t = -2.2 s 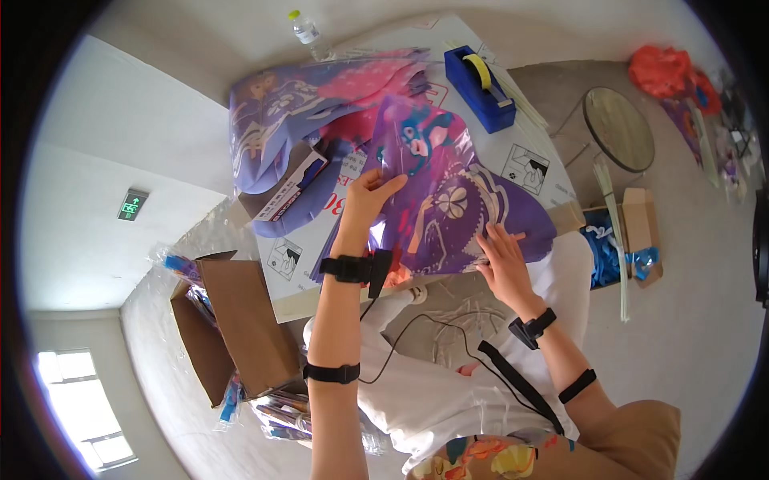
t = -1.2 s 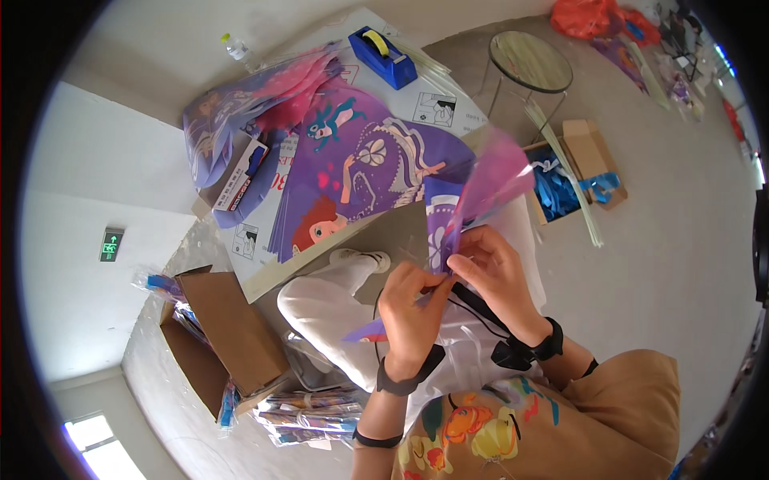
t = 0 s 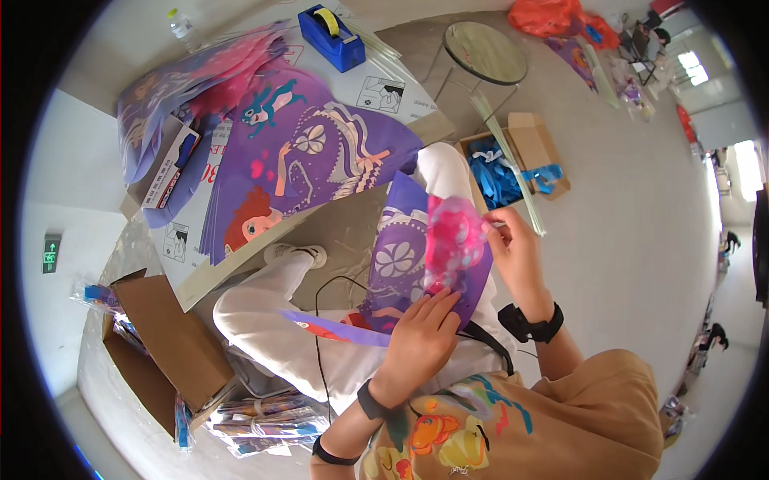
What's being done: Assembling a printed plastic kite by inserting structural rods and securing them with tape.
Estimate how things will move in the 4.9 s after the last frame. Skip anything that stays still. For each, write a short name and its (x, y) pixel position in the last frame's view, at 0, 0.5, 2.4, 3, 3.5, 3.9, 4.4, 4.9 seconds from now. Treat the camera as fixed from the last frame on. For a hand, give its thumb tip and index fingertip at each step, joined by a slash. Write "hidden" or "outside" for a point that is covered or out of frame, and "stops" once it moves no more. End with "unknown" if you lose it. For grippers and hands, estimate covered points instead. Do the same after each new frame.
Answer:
purple princess-print kite sheet: (415, 258) (403, 290) (269, 174) (277, 160) (302, 190) (291, 167) (278, 164) (294, 155)
left hand: (448, 332)/(452, 320) (399, 291)/(364, 265) (164, 74)/(134, 61) (278, 212)/(268, 181) (280, 192)/(269, 178) (280, 219)/(253, 175) (298, 222)/(285, 190) (287, 214)/(275, 190)
right hand: (488, 227)/(489, 219) (418, 264)/(431, 265) (453, 257)/(460, 240) (414, 283)/(418, 265) (360, 261)/(346, 252) (315, 246)/(312, 242) (299, 152)/(284, 138) (299, 199)/(285, 182)

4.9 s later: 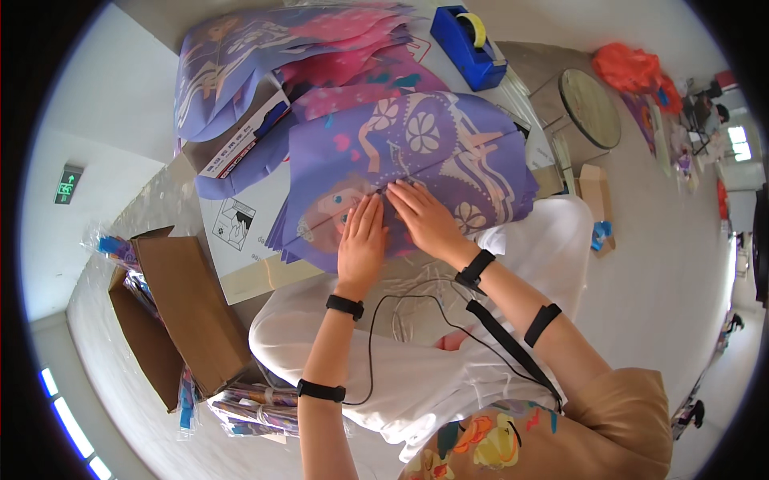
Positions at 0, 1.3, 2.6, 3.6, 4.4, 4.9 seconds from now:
purple princess-print kite sheet: (408, 166) (397, 171) (369, 155) (405, 166) (398, 175) (390, 162)
left hand: (383, 227)/(379, 199) (402, 218)/(386, 183) (397, 218)/(376, 185) (363, 238)/(338, 212) (327, 234)/(293, 220) (385, 221)/(364, 192)
right hand: (403, 216)/(392, 193) (352, 97)/(352, 82) (376, 129)/(368, 98) (451, 180)/(456, 151) (488, 169)/(510, 136) (410, 211)/(408, 179)

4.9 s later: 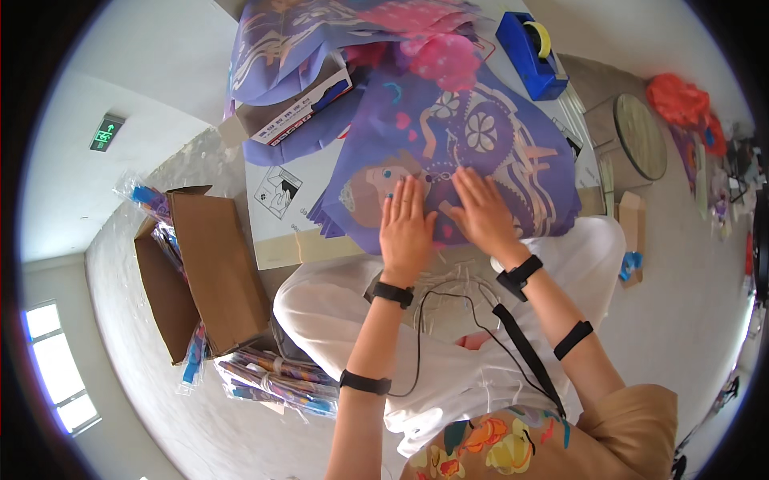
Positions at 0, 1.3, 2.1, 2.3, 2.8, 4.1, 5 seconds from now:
thin white kite rod: hidden hidden (206, 341) outside (491, 254) (500, 241) (500, 240)
left hand: (430, 213)/(415, 181) (321, 279)/(316, 276) (198, 382)/(193, 375) outside (259, 123)/(263, 120) unknown
right hand: (456, 207)/(460, 176) (519, 291)/(515, 283) (493, 324)/(489, 305) (437, 346)/(440, 319) (562, 303)/(555, 292) (554, 294)/(552, 288) (552, 295)/(551, 289)

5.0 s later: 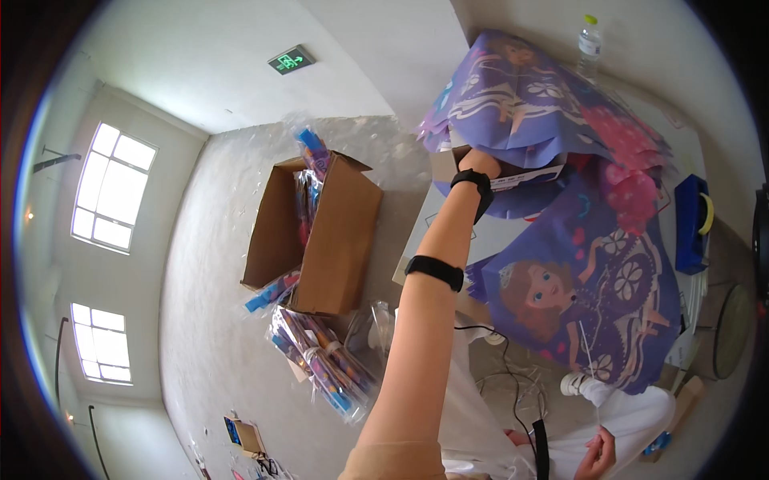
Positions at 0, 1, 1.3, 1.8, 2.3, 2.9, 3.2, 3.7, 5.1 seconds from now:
thin white kite rod: (591, 374) (520, 435) (517, 435) (515, 428) (514, 426) (489, 346) (575, 315) (583, 302) (571, 295)
left hand: (498, 160)/(500, 152) (464, 392)/(481, 388) (461, 389)/(476, 387) (458, 389)/(467, 387) (461, 391)/(468, 385) (551, 412)/(555, 399) (558, 365)/(565, 345) (550, 331)/(561, 324) (540, 306)/(545, 284)
right hand: (595, 438)/(597, 433) (564, 476)/(564, 473) (563, 475)/(562, 471) (564, 469)/(562, 463) (561, 468)/(561, 463) (563, 411)/(563, 404) (622, 363)/(621, 356) (604, 311)/(603, 307) (591, 304)/(591, 300)

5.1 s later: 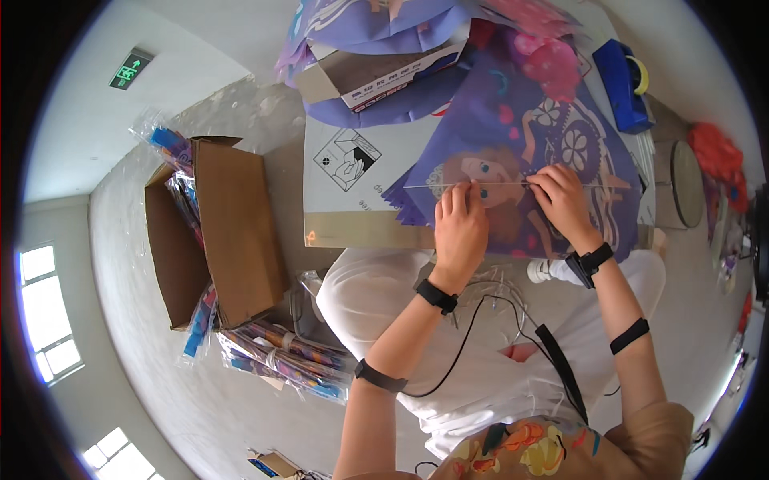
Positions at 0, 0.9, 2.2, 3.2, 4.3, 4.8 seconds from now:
thin white kite rod: (511, 182) (517, 184) (514, 185) (516, 184) (530, 181) (530, 181)
right hand: (537, 185)/(536, 181) (554, 186)/(555, 183) (539, 186)/(538, 184) (547, 192)/(547, 180) (647, 98)/(643, 104) (638, 100)/(634, 103)

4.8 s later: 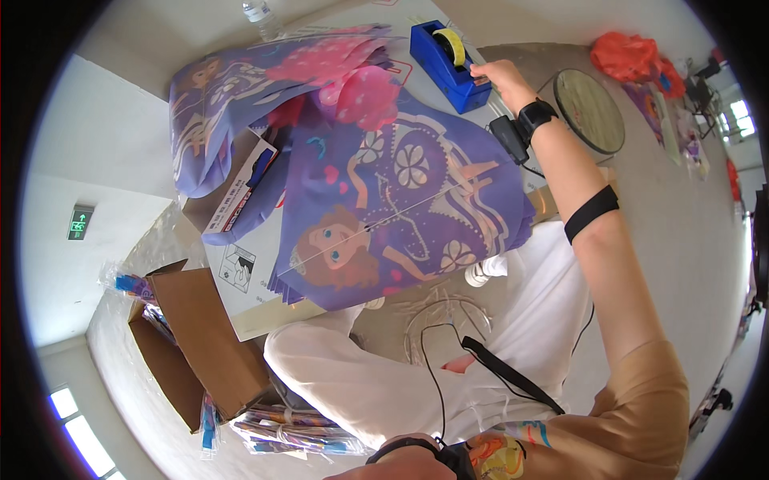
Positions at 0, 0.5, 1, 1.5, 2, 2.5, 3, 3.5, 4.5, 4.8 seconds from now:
right hand: (470, 67)/(470, 73) (472, 59)/(474, 65) (577, 229)/(569, 230) (581, 299)/(575, 300) (575, 309)/(574, 315) (573, 322)/(573, 326) (608, 270)/(608, 270) (495, 178)/(496, 173) (479, 173)/(487, 163) (480, 173)/(487, 162)

